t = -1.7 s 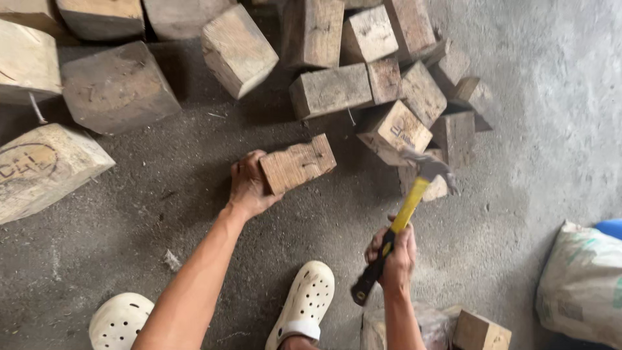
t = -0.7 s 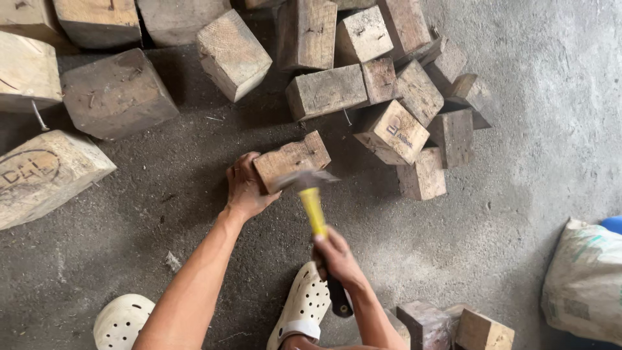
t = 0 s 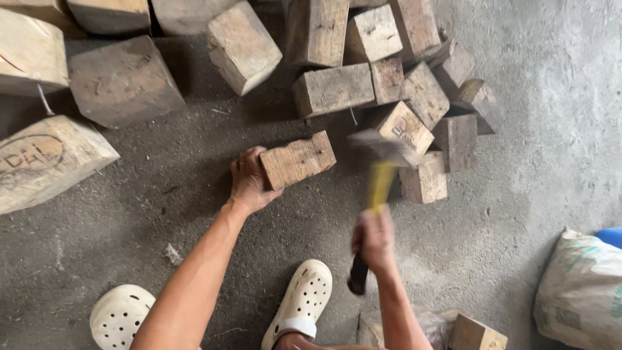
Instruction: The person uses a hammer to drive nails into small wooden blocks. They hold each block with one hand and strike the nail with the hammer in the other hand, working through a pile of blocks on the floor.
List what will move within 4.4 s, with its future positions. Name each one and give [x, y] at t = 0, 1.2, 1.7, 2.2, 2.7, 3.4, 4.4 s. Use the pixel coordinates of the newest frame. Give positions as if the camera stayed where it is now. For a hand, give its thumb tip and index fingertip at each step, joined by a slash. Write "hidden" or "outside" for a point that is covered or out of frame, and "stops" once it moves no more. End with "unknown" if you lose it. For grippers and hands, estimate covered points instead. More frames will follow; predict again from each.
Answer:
claw hammer with yellow and black handle: [376, 202] [288, 257] [302, 237] [387, 213] [337, 224] [417, 191] [329, 226]
notched brown wooden block with two black spots: [297, 160] [304, 160] [308, 164] [303, 162] [301, 162] [305, 165] [316, 157]
left hand: [283, 194]/[265, 150] [295, 191]/[270, 155] [297, 198]/[273, 160] [293, 198]/[274, 159] [289, 196]/[270, 155] [287, 198]/[271, 154] [306, 194]/[284, 152]
right hand: [366, 208]/[360, 214] [311, 267]/[309, 248] [325, 237]/[324, 220] [381, 217]/[370, 219] [332, 231]/[327, 238] [409, 199]/[399, 210] [337, 240]/[338, 219]

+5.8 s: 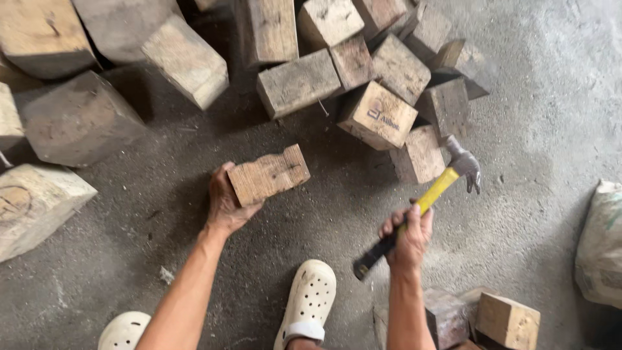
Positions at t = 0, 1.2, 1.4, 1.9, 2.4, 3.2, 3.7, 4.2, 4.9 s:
claw hammer with yellow and black handle: [423, 204] [323, 219] [344, 207] [347, 193] [350, 208] [367, 209] [327, 207] [372, 189] [292, 223]
notched brown wooden block with two black spots: [268, 175] [279, 159] [282, 157] [285, 153] [259, 166] [230, 174] [248, 167] [254, 177] [252, 170]
left hand: [269, 200]/[239, 165] [277, 183]/[259, 133] [280, 182]/[270, 127] [278, 181]/[275, 127] [253, 198]/[230, 144] [226, 211]/[184, 155] [252, 207]/[216, 169] stops
right hand: [418, 208]/[412, 202] [326, 234]/[323, 212] [341, 216]/[338, 200] [342, 212]/[335, 197] [345, 225]/[337, 208] [362, 209]/[351, 207] [324, 208]/[316, 209] [370, 187]/[363, 188] [288, 245]/[291, 221]

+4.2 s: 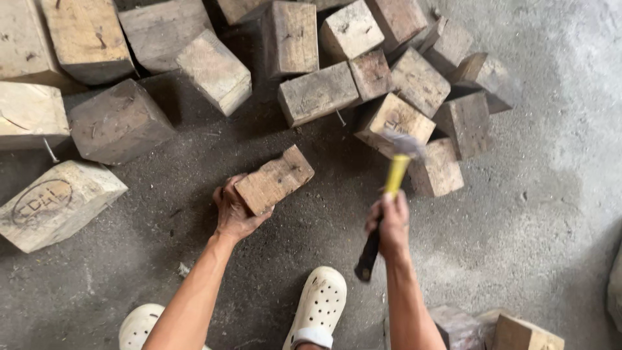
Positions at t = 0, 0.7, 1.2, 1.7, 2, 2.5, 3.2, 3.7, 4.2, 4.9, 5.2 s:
claw hammer with yellow and black handle: [389, 194] [308, 225] [319, 266] [329, 273] [345, 259] [347, 219] [383, 213] [328, 231] [326, 265] [323, 255] [323, 255]
notched brown wooden block with two black spots: [274, 180] [272, 173] [264, 174] [287, 183] [285, 164] [288, 169] [298, 168] [289, 152] [287, 162] [413, 242] [430, 248]
left hand: [271, 213]/[241, 175] [272, 208]/[242, 173] [260, 202]/[245, 170] [278, 208]/[261, 183] [283, 201]/[246, 160] [282, 199]/[255, 162] [291, 200]/[262, 161] [291, 194]/[260, 158] [274, 181]/[264, 157] [371, 262]/[371, 224] [362, 249]/[366, 227]
right hand: [387, 193]/[380, 193] [304, 246]/[307, 223] [314, 282]/[319, 258] [320, 275]/[329, 256] [339, 261]/[339, 250] [341, 221]/[339, 225] [374, 226]/[360, 224] [325, 242]/[327, 244] [314, 266]/[314, 268] [362, 303]/[366, 292] [417, 253]/[460, 269]

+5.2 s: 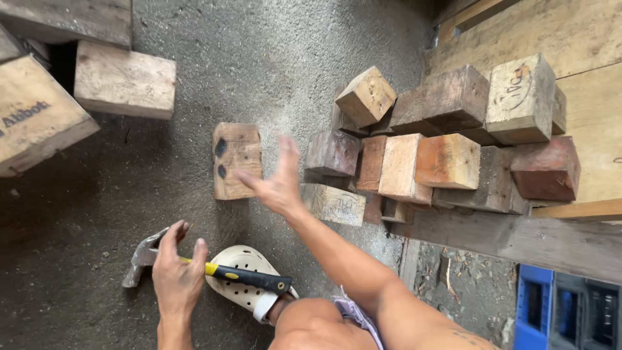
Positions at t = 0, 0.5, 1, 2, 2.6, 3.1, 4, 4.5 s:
notched brown wooden block with two black spots: [237, 160] [314, 164] [353, 184] hidden hidden hidden hidden hidden
grey and pale wooden block with nails: outside outside outside outside outside outside [24, 316] outside
left hand: [200, 241]/[180, 223] [113, 273]/[81, 263] [79, 292]/[45, 285] outside [72, 340]/outside [64, 346]/outside [111, 318]/outside outside
right hand: [233, 180]/[276, 137] [307, 177]/[323, 131] [321, 176]/[336, 145] [216, 286]/[195, 258] [210, 282]/[189, 257] [209, 282]/[189, 256] [203, 283]/[185, 256] [206, 286]/[188, 258]

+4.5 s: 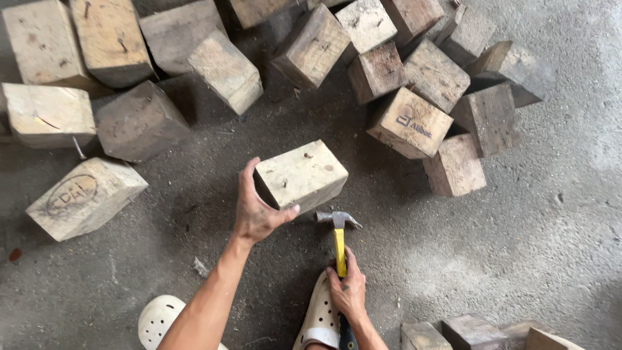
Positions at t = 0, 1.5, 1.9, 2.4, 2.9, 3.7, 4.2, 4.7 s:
claw hammer with yellow and black handle: [341, 268] [320, 196] [355, 253] [353, 256] [470, 169] [388, 235] [349, 226] [364, 265]
grey and pale wooden block with nails: [301, 178] [280, 163] [282, 169] [300, 166] [280, 174] [275, 169] [255, 166] [252, 172]
tan wooden block stamped Abbott: [410, 123] [410, 123] [410, 123] [410, 123] [410, 123] [362, 168] [325, 164] [313, 108]
left hand: [298, 209]/[258, 155] [278, 193]/[274, 129] [277, 203]/[245, 140] [291, 194]/[258, 146] [275, 202]/[242, 159] [266, 201]/[229, 154] [244, 194]/[212, 158] [239, 205]/[203, 161]
right hand: [330, 269]/[344, 245] [319, 209]/[321, 198] [341, 252]/[343, 246] [344, 263]/[344, 245] [449, 176]/[454, 174] [382, 231]/[383, 228] [344, 232]/[348, 221] [354, 262]/[353, 256]

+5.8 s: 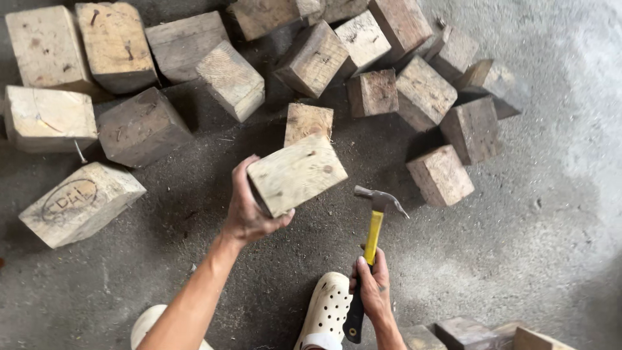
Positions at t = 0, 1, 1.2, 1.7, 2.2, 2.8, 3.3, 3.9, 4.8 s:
claw hammer with yellow and black handle: [370, 253] outside outside outside [450, 228] [435, 214] [375, 169] [393, 212] [350, 195]
grey and pale wooden block with nails: [296, 175] [317, 154] [316, 152] [319, 155] [319, 154] [318, 152] [316, 158] [280, 148] [282, 149]
left hand: [296, 217]/[255, 163] [291, 200]/[280, 128] [292, 199]/[281, 128] [294, 200]/[282, 129] [295, 199]/[279, 128] [299, 198]/[277, 130] [298, 200]/[284, 131] [273, 188]/[292, 107] [265, 190]/[264, 107]
right hand: [360, 259]/[361, 246] [488, 253]/[487, 240] [388, 220]/[390, 216] [576, 335]/[547, 303] [419, 237]/[417, 230] [411, 226]/[415, 223] [386, 193]/[396, 190] [380, 236]/[379, 224] [346, 211]/[349, 213]

